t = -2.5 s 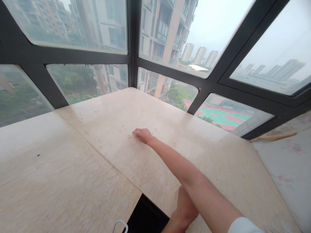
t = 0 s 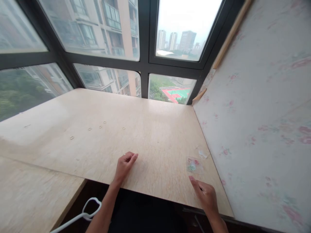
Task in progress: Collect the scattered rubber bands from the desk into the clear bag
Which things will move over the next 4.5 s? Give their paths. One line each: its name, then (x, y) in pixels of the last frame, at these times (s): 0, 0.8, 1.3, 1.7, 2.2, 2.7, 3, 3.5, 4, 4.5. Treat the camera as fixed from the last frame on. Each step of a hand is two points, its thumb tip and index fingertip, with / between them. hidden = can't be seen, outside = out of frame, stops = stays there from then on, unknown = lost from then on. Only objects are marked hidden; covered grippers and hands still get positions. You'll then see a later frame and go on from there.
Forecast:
yellow rubber band: (123, 128) (123, 128) (123, 128) (125, 129) (147, 132) (193, 156) (199, 162) hidden hidden hidden
left hand: (136, 156)/(133, 163) (122, 129)/(121, 128) (122, 130)/(124, 128) (120, 132)/(125, 129) (143, 134)/(147, 134) (193, 156)/(195, 156) (202, 161)/(203, 163) (201, 162)/(203, 164) (164, 151)/(164, 152) (134, 152)/(136, 154)
right hand: (189, 178)/(199, 192) (194, 180)/(198, 195) (195, 178)/(197, 192) (195, 178)/(196, 192) (194, 177)/(194, 191) (197, 176)/(195, 192) (198, 176)/(195, 192) (198, 176)/(195, 192) (197, 177)/(195, 192) (169, 173)/(168, 186)

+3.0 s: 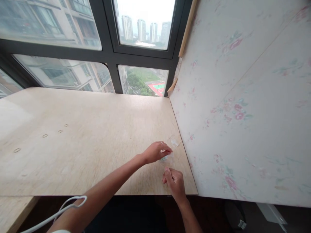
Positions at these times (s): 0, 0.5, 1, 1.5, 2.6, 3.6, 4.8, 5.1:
yellow rubber band: (60, 131) (60, 131) (60, 131) (60, 131) (56, 134) (81, 143) (169, 162) (172, 160)
left hand: (171, 152)/(173, 154) (170, 154)/(173, 155) (133, 148)/(134, 149) (97, 155)/(102, 156) (98, 158)/(100, 161) (97, 154)/(102, 157) (101, 155)/(104, 153) (101, 155)/(104, 153)
right hand: (166, 168)/(164, 184) (166, 168)/(164, 184) (165, 169)/(165, 183) (134, 170)/(135, 184) (57, 133)/(61, 135) (79, 142)/(82, 147) (168, 161)/(171, 163) (172, 158)/(173, 159)

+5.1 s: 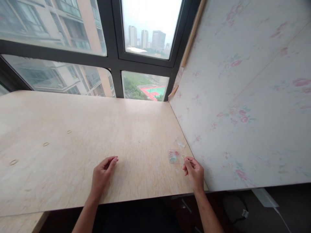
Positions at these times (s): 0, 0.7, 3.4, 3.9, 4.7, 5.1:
yellow rubber band: (46, 144) (46, 144) (46, 144) (46, 147) (127, 137) (170, 149)
left hand: (117, 160)/(117, 158) (117, 160)/(117, 158) (40, 150)/(44, 149) (43, 152)/(42, 153) (126, 137)/(125, 140) (169, 149)/(170, 151)

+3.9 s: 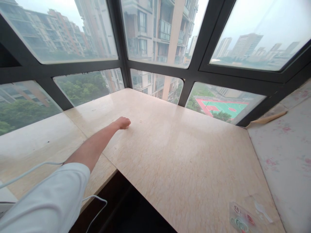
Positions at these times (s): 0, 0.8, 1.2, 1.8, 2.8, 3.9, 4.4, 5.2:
yellow rubber band: (129, 125) (184, 148) (246, 206) outside hidden hidden hidden hidden
yellow rubber band: (141, 121) (141, 121) (141, 121) (141, 121) (141, 121) (141, 121) (145, 124) (146, 129)
left hand: (128, 127)/(127, 128) (183, 148)/(179, 149) (242, 203)/(242, 206) outside (172, 165)/(173, 168) (172, 170)/(172, 169) (170, 168)/(170, 167) (170, 165)/(169, 165)

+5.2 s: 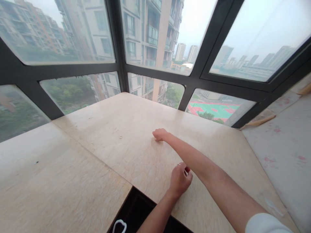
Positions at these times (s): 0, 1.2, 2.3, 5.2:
yellow rubber band: (154, 136) (251, 201) outside hidden
left hand: (188, 173)/(188, 174) (191, 170)/(189, 170) (194, 171)/(188, 169) (121, 140)/(120, 143)
right hand: (157, 139)/(156, 139) (260, 210)/(249, 200) outside unknown

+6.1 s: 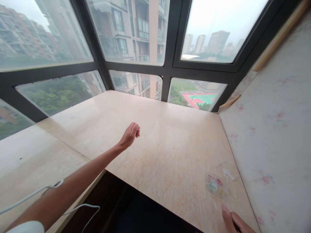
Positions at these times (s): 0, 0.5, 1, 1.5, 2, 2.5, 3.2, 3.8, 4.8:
yellow rubber band: (139, 130) (214, 167) (244, 187) hidden hidden hidden hidden hidden hidden
clear plastic lid with white label: (227, 173) (227, 173) (227, 173) (227, 173) (227, 173) (227, 173) (224, 162) (224, 179) (223, 187)
left hand: (138, 125)/(139, 131) (203, 159)/(197, 168) (226, 182)/(227, 185) (229, 187)/(233, 188) (206, 168)/(205, 168) (185, 166)/(187, 168) (183, 165)/(186, 166) (219, 200)/(202, 158) (217, 196)/(221, 171)

